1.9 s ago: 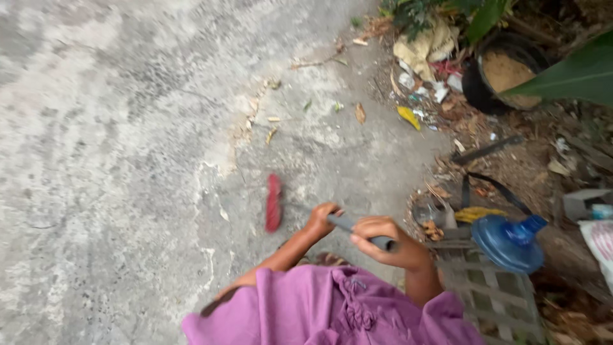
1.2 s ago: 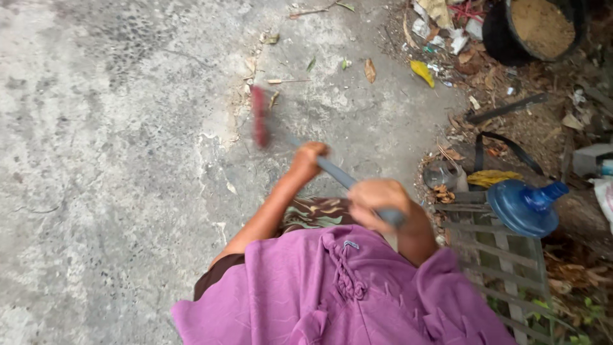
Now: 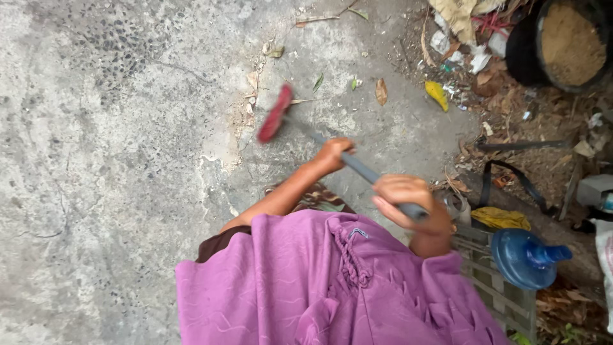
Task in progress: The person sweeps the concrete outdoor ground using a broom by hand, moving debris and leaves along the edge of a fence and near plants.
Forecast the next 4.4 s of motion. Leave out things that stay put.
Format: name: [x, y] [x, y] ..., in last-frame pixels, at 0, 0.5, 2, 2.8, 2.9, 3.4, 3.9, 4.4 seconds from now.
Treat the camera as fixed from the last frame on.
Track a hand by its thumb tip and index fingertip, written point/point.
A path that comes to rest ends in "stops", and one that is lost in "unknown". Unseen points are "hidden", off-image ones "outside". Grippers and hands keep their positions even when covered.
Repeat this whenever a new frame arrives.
red broom with gray handle: [345, 158] [382, 150] [415, 100] [364, 90] [367, 86] [387, 102] [395, 47] [380, 12]
left hand: [353, 153]/[349, 152] [377, 155]/[378, 148] [411, 123]/[415, 116] [367, 108]/[368, 102] [364, 103]/[365, 97] [386, 120]/[385, 118] [380, 80]/[388, 72] [381, 46]/[380, 44]
right hand: [376, 201]/[387, 208] [442, 246]/[452, 241] [449, 154]/[462, 160] [377, 158]/[413, 156] [385, 153]/[418, 156] [382, 126]/[399, 140] [391, 87]/[415, 94] outside/[375, 13]

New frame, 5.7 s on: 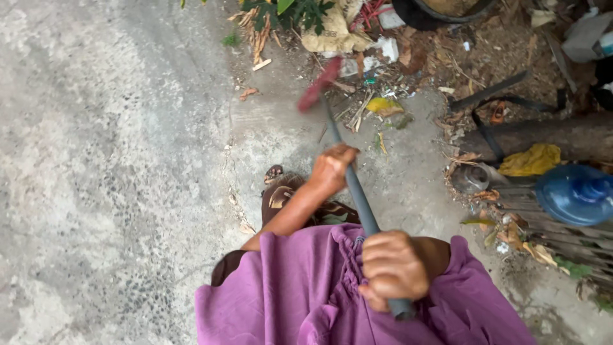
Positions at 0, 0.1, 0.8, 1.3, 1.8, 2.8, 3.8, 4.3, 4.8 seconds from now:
red broom with gray handle: [349, 171] [331, 153] [372, 160] [355, 157] [426, 189] [408, 194] [309, 111] [187, 78] [141, 40]
left hand: [349, 166]/[354, 155] [331, 149]/[336, 142] [368, 165]/[373, 161] [345, 155]/[347, 151] [419, 186]/[424, 184] [424, 183]/[422, 180] [337, 107]/[336, 106] [218, 82]/[217, 76] [192, 47]/[191, 48]
right hand: [362, 279]/[387, 280] [356, 239]/[375, 244] [365, 224]/[387, 239] [391, 199]/[394, 205] [426, 243]/[444, 267] [363, 267]/[393, 266] [263, 171]/[293, 164] [153, 81]/[170, 83] [75, 82]/[98, 63]

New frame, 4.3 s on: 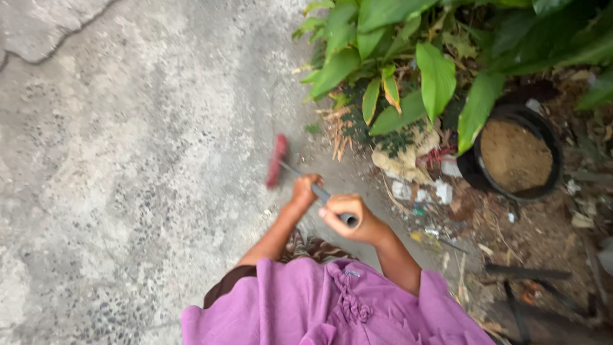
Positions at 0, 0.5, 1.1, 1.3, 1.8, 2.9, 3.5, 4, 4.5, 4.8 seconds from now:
red broom with gray handle: [315, 189] [312, 165] [259, 91] [258, 63] [226, 2] outside outside outside outside outside
left hand: [320, 185]/[322, 180] [326, 165]/[325, 164] [261, 101]/[265, 97] [268, 84]/[267, 80] [239, 20]/[239, 22] outside outside outside outside outside
right hand: [320, 212]/[333, 218] [287, 212]/[314, 207] [263, 95]/[279, 94] [254, 57]/[267, 60] outside outside outside outside outside outside

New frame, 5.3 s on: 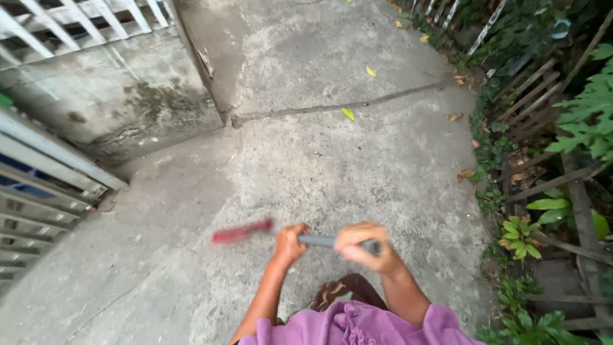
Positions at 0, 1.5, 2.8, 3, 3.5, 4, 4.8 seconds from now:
red broom with gray handle: [302, 239] [275, 17] outside outside outside outside outside
left hand: [304, 239]/[307, 233] [282, 47]/[283, 44] outside outside outside outside outside
right hand: [346, 252]/[346, 252] outside outside outside outside outside outside

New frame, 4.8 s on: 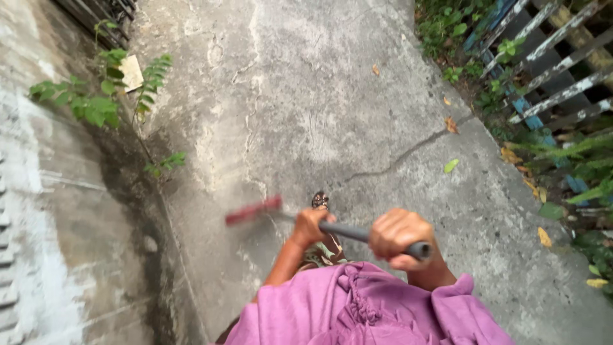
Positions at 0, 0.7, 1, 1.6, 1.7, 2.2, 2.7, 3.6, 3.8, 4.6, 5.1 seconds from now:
red broom with gray handle: [323, 226] [301, 96] [282, 32] outside outside outside outside outside outside outside outside
left hand: [330, 228]/[328, 222] [318, 121]/[315, 118] [296, 63]/[292, 66] [281, 11]/[279, 10] outside outside outside outside outside outside outside
right hand: [393, 262]/[395, 256] [324, 24]/[334, 39] outside outside outside outside outside outside outside outside outside

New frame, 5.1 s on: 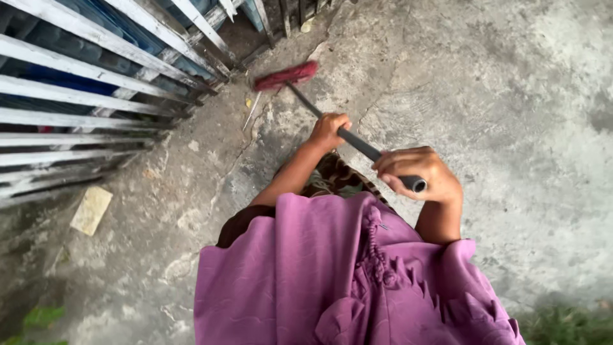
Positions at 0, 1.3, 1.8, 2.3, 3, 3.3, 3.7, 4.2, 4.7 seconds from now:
red broom with gray handle: [341, 132] [395, 116] [370, 78] [366, 64] [333, 86] [316, 110] [286, 114] [270, 111] [342, 122]
left hand: [349, 125]/[343, 128] [397, 117]/[391, 119] [379, 79]/[372, 81] [382, 63]/[376, 65] [344, 91]/[343, 89] [330, 114]/[330, 110] [303, 114]/[301, 112] [288, 111]/[287, 108] [347, 127]/[346, 123]
right hand: [381, 178]/[379, 183] [482, 183]/[476, 189] [396, 123]/[393, 121] [372, 118]/[373, 113] [373, 106]/[373, 112] [389, 121]/[386, 129] [327, 132]/[325, 136] [305, 141]/[311, 142] [409, 182]/[409, 178]

